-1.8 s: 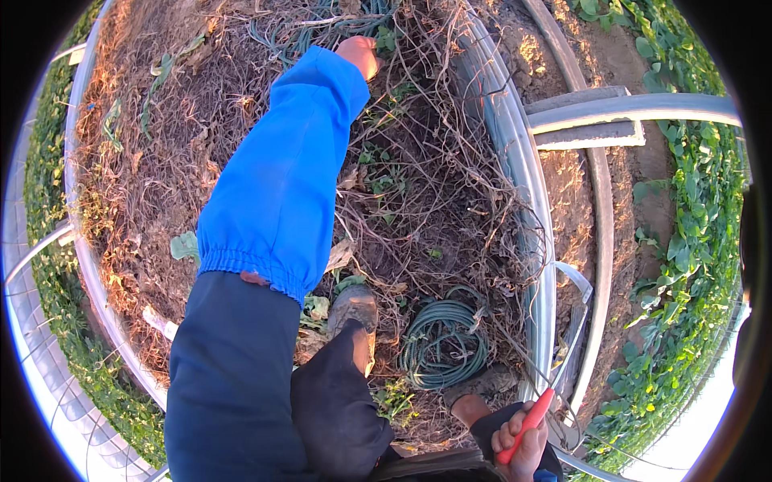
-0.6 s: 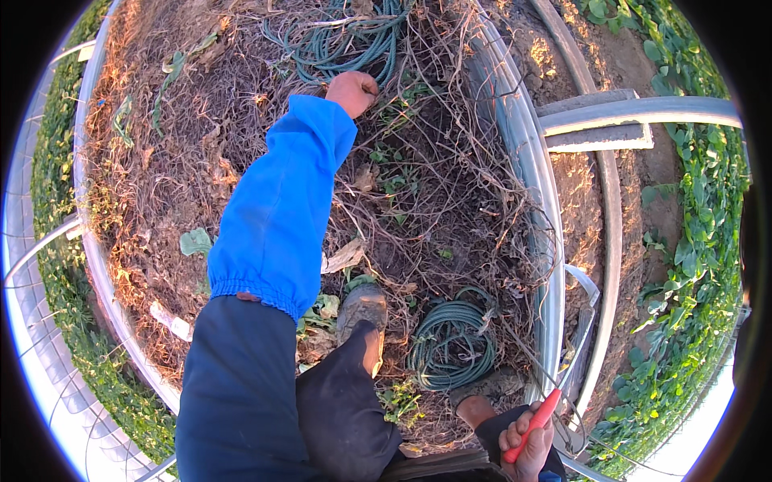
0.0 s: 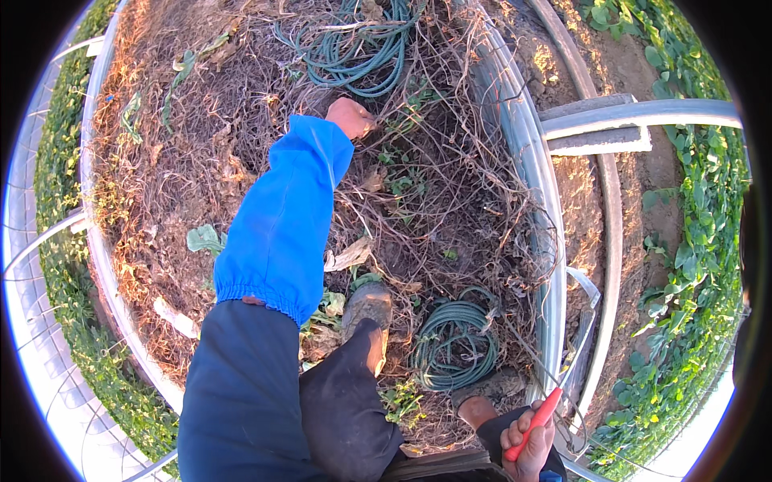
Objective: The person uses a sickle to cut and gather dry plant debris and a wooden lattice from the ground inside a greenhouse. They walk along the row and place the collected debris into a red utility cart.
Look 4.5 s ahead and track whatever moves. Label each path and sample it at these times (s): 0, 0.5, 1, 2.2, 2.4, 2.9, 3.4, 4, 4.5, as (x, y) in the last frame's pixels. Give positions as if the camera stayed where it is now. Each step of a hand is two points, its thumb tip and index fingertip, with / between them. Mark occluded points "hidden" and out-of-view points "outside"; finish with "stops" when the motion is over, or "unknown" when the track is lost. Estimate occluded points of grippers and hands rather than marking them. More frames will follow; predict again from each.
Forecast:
red-handled sickle: (579, 349) (577, 349) (578, 345) (590, 367) (580, 397) (562, 459) outside outside outside
left hand: (372, 125)/(372, 123) (362, 126)/(362, 108) (365, 95)/(360, 75) (371, 110)/(359, 112) (384, 119)/(373, 75) (365, 293)/(369, 278) (350, 349)/(348, 308) (423, 459)/(423, 435) outside/(425, 466)
right hand: (541, 428)/(549, 389) (542, 414)/(546, 390) (542, 416)/(538, 401) (535, 433)/(550, 404) (514, 452)/(528, 435) outside/(505, 474) outside outside outside

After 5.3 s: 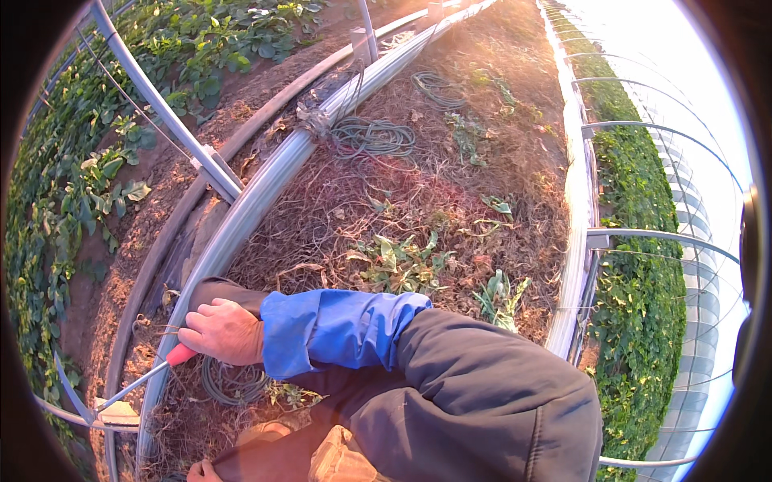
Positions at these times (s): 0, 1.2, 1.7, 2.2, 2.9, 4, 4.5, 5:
red-handled sickle: (136, 384) (139, 389) (143, 370) (153, 347) (149, 359) (148, 356) (154, 369) (134, 402)
right hand: (201, 346)/(194, 337) (201, 349)/(193, 340) (202, 332)/(194, 327) (209, 319)/(200, 317) (203, 326)/(197, 326) (205, 326)/(192, 324) (208, 336)/(191, 334) (199, 399)/(178, 399)

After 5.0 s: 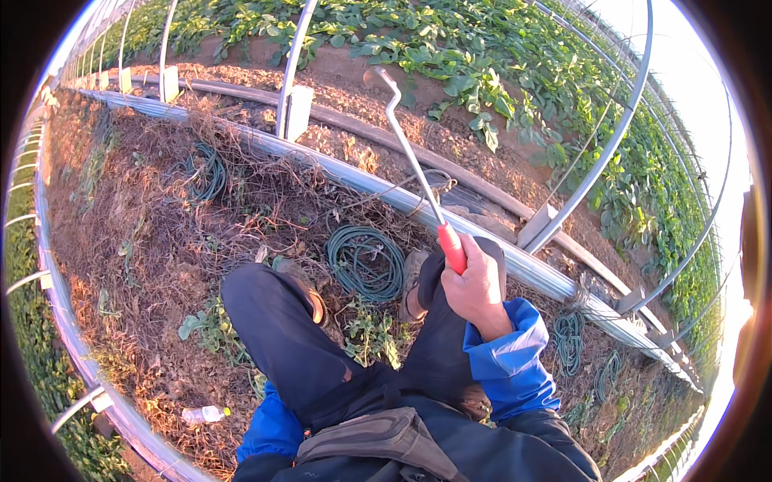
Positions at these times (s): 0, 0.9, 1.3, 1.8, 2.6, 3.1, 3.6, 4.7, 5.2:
red-handled sickle: (422, 181) (337, 211) (365, 234) (336, 137) (265, 98) (207, 108) (173, 122) (65, 170) (62, 211)
wooden folding stool with lattice seat: hidden (339, 291) (266, 435) hidden hidden hidden (153, 337) (63, 240) (92, 230)
left hand: (290, 363)/(293, 369) (307, 434)/(310, 443) outside outside (289, 461)/(306, 474) (234, 358)/(250, 380) (195, 335)/(206, 356) (66, 249)/(72, 255) (97, 241)/(105, 248)
right hand: (449, 267)/(444, 243) (359, 246)/(354, 241) (407, 263)/(406, 265) (372, 165)/(373, 166) (285, 115)/(287, 120) (223, 108)/(229, 113) (183, 117)/(191, 115) (68, 174)/(70, 174) (68, 220)/(67, 220)

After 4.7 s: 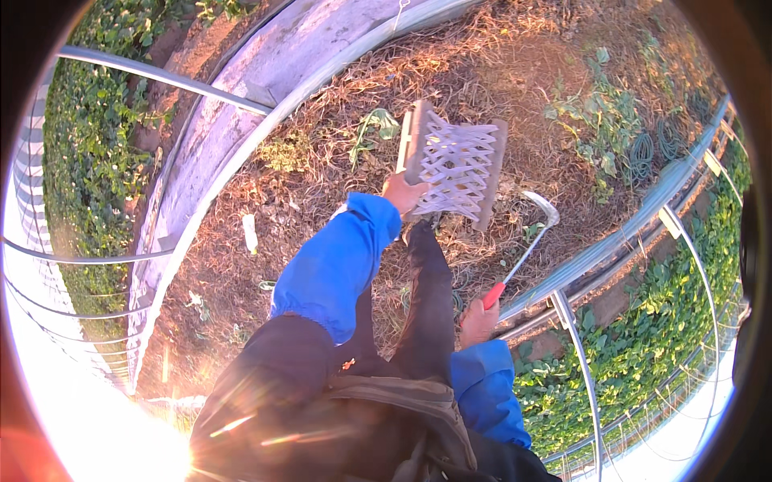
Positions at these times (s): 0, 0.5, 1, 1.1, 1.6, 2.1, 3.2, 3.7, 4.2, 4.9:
red-handled sickle: (522, 259) (493, 193) (430, 185) (428, 181) (420, 180) (420, 180) (411, 178) (411, 178) (409, 178) (403, 177)
wooden folding stool with lattice seat: (454, 166) (460, 181) (454, 177) stops
left hand: (424, 187)/(416, 183) (429, 202)/(422, 198) (343, 151)/(346, 143) (336, 143)/(338, 133) (324, 134)/(314, 135) (340, 158)/(338, 161) (332, 133)/(329, 130) (350, 138)/(337, 143) (346, 130)/(344, 131) (344, 140)/(340, 138)
right hand: (473, 299)/(478, 294) (438, 242)/(444, 235) (388, 230)/(393, 220) (386, 227)/(393, 217) (379, 226)/(386, 216) (381, 222)/(387, 214) (379, 223)/(383, 214) stops

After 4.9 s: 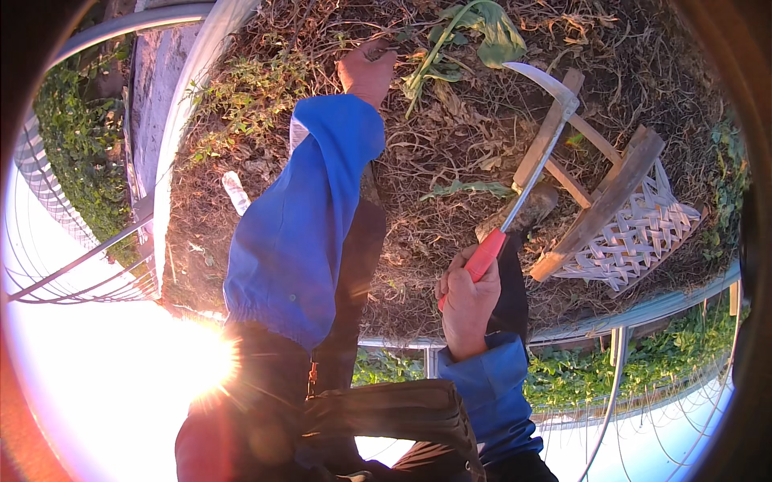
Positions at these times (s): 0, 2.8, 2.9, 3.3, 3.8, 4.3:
red-handled sickle: (531, 183) (508, 173) (505, 171) (500, 171) (509, 174) (528, 172)
clump of yellow-green weeds and dry stems: (253, 94) (313, 156) (312, 143) (291, 116) (296, 215) (362, 269)
left hand: (397, 51)/(388, 46) (337, 148)/(340, 138) (324, 131)/(324, 123) (282, 98)/(279, 100) (297, 197)/(298, 182) (331, 273)/(323, 236)
right hand: (453, 270)/(465, 255) (438, 261)/(446, 247) (436, 262)/(444, 247) (430, 262)/(440, 246) (438, 263)/(446, 249) (452, 270)/(462, 256)

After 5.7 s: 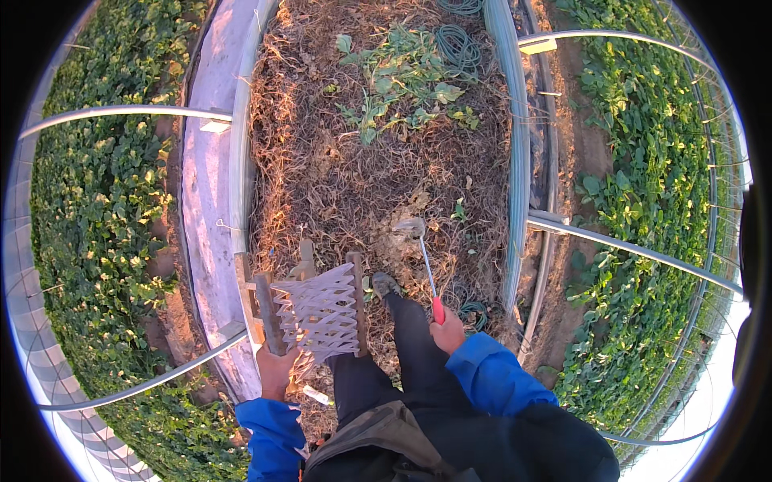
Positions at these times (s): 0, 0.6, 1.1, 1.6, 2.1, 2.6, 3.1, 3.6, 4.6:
red-handled sickle: (429, 272) (434, 200) (472, 176) (505, 147) (501, 182) (471, 175) (452, 171) (457, 169) (468, 160)
wooden folding stool with lattice seat: (314, 313) (341, 246) (347, 153) (447, 72) (441, 50) (412, 58) stops
small leafy green sprig: (464, 118) (464, 118) (464, 118) (464, 118) (464, 118) (464, 118) (464, 118) (462, 129) (458, 134)
left hand: (300, 347)/(289, 337) (322, 294)/(312, 275) (325, 191)/(317, 185) (410, 83)/(397, 80) (410, 53)/(401, 54) (385, 67)/(382, 71) (394, 123)/(389, 124) (454, 130)/(458, 127) (448, 136)/(446, 134)
right hand: (433, 322)/(434, 318) (425, 268)/(421, 258) (451, 221)/(451, 219) (491, 181)/(492, 182) (483, 204)/(486, 204) (449, 188)/(452, 191) (430, 177)/(429, 179) (435, 167)/(437, 166) (445, 164)/(446, 163)

